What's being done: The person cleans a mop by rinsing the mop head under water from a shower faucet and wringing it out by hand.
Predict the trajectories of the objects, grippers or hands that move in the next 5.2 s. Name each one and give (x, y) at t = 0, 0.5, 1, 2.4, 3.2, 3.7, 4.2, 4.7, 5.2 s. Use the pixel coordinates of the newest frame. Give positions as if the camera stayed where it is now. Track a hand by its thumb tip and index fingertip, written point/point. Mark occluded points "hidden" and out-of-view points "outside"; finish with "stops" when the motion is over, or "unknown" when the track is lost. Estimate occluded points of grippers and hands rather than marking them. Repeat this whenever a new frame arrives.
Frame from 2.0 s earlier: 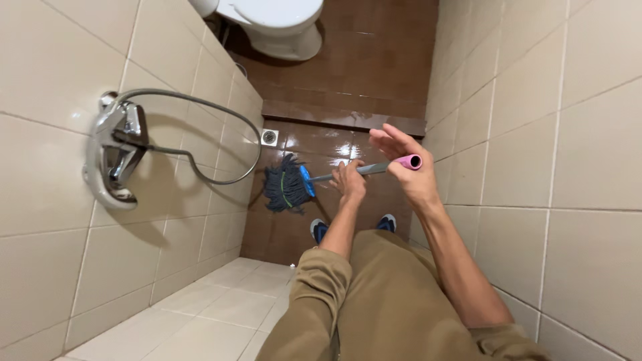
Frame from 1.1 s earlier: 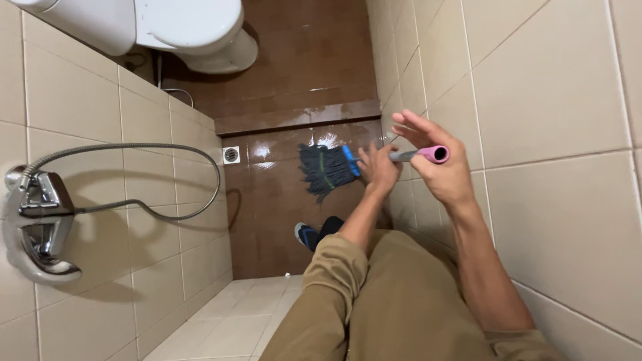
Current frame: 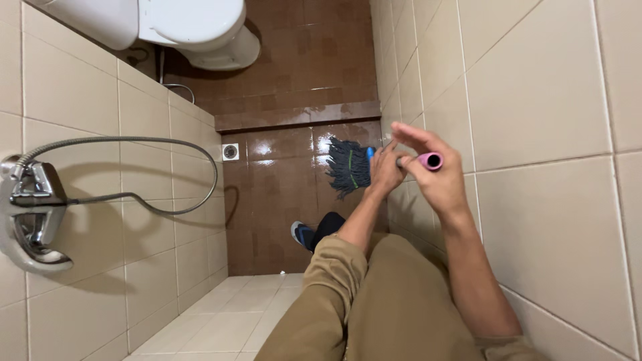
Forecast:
string mop with pink-tipped grey handle: (366, 160) (357, 166) (350, 176) (205, 210) (191, 220) (188, 222) (190, 221) (198, 220) (213, 219)
left hand: (407, 165)/(412, 155) (400, 159)/(402, 147) (399, 160)/(408, 141) (267, 184)/(268, 171) (251, 188)/(247, 176) (248, 190)/(243, 178) (248, 189)/(243, 177) (255, 189)/(250, 177) (273, 184)/(266, 176)
right hand: (405, 159)/(401, 128) (404, 144)/(405, 117) (407, 137)/(414, 97) (239, 166)/(236, 139) (206, 174)/(203, 141) (198, 180)/(195, 145) (200, 180)/(196, 146) (215, 179)/(208, 149) (248, 169)/(239, 140)

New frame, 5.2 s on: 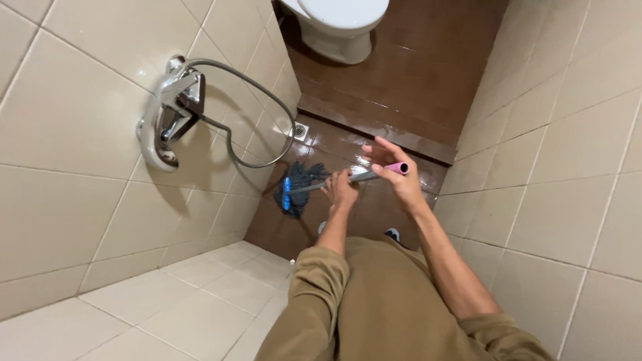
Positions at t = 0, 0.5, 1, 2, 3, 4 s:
string mop with pink-tipped grey handle: (299, 191) (349, 194) (431, 194) (509, 211) (424, 196) (297, 169)
left hand: (353, 184)/(350, 174) (414, 177)/(413, 167) (483, 194)/(487, 184) (534, 226)/(547, 217) (453, 215)/(465, 206) (349, 182)/(352, 176)
right hand: (374, 168)/(376, 138) (454, 166)/(466, 120) (552, 198)/(585, 146) (612, 232)/(639, 209) (526, 216)/(542, 184) (366, 171)/(372, 145)

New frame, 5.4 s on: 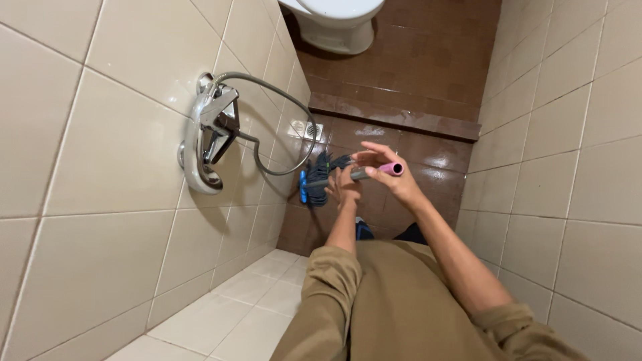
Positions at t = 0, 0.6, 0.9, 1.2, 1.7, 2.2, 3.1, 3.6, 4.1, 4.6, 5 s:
string mop with pink-tipped grey handle: (316, 185) (332, 181) (357, 181) (395, 172) (467, 160) (562, 156) (574, 161) (539, 159) (529, 153) (471, 137) (399, 124)
left hand: (355, 177)/(354, 165) (378, 181)/(368, 161) (408, 172)/(389, 143) (450, 150)/(433, 129) (525, 144)/(517, 130) (589, 169)/(593, 152) (596, 169)/(597, 159) (549, 175)/(560, 156) (550, 176)/(563, 166) (507, 166)/(519, 154) (439, 144)/(446, 132)
right hand: (367, 171)/(364, 144) (410, 170)/(406, 138) (459, 150)/(456, 111) (514, 135)/(517, 85) (628, 134)/outside outside outside outside outside (613, 135)/(630, 103) (505, 112)/(511, 88)

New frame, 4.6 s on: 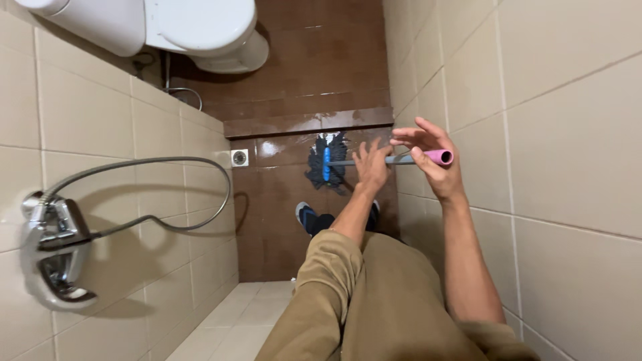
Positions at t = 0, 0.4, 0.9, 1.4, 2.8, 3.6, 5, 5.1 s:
string mop with pink-tipped grey handle: (330, 163) (266, 167) (215, 176) (203, 181) (210, 189) (257, 196) (268, 169) (268, 168)
left hand: (386, 169)/(392, 155) (325, 164)/(327, 150) (280, 172)/(280, 162) (266, 170)/(265, 156) (267, 174)/(262, 166) (311, 162)/(303, 151) (306, 150)/(296, 142) (308, 146)/(296, 138)
right hand: (414, 151)/(417, 119) (331, 147)/(330, 122) (269, 157)/(269, 133) (238, 156)/(235, 128) (242, 181)/(234, 162) (293, 189)/(268, 161) (297, 172)/(279, 136) (293, 159)/(273, 130)

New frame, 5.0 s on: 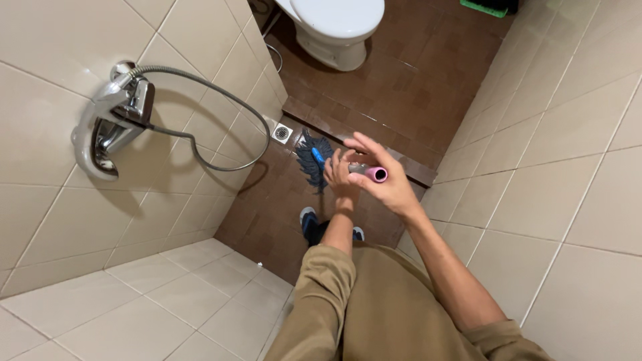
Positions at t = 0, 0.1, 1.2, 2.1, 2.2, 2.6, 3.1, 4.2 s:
string mop with pink-tipped grey handle: (320, 158) (320, 158) (260, 235) (212, 283) (208, 283) (203, 286) (208, 279) (239, 256)
left hand: (355, 162)/(351, 150) (358, 159)/(352, 147) (320, 208)/(320, 202) (264, 232)/(260, 223) (260, 230)/(253, 222) (257, 232)/(249, 225) (262, 232)/(252, 224) (297, 200)/(293, 192)
right hand: (354, 178)/(358, 138) (357, 164)/(356, 130) (321, 207)/(316, 172) (237, 240)/(220, 203) (231, 239)/(218, 202) (222, 243)/(208, 208) (229, 240)/(214, 208) (284, 184)/(282, 150)

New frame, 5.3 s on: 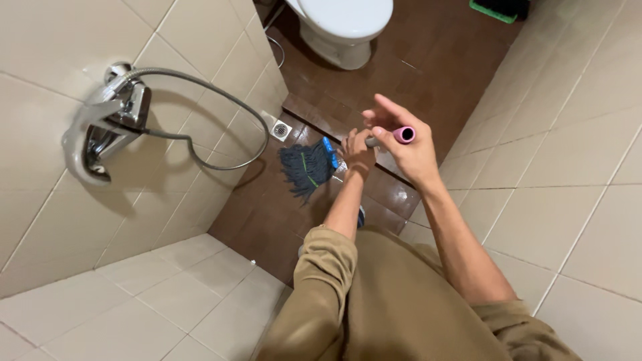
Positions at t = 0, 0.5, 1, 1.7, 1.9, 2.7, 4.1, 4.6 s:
string mop with pink-tipped grey handle: (330, 154) (336, 145) (337, 143) (332, 145) (330, 145) (328, 148) (244, 199) (234, 202)
left hand: (378, 148)/(373, 134) (370, 144)/(369, 137) (374, 147)/(372, 137) (377, 136)/(379, 129) (380, 141)/(380, 132) (397, 148)/(396, 139) (328, 185)/(324, 175) (307, 192)/(309, 183)
right hand: (375, 130)/(378, 98) (371, 130)/(367, 114) (376, 129)/(370, 112) (391, 111)/(386, 97) (398, 113)/(395, 97) (433, 112)/(441, 86) (338, 161)/(342, 137) (313, 172)/(316, 151)

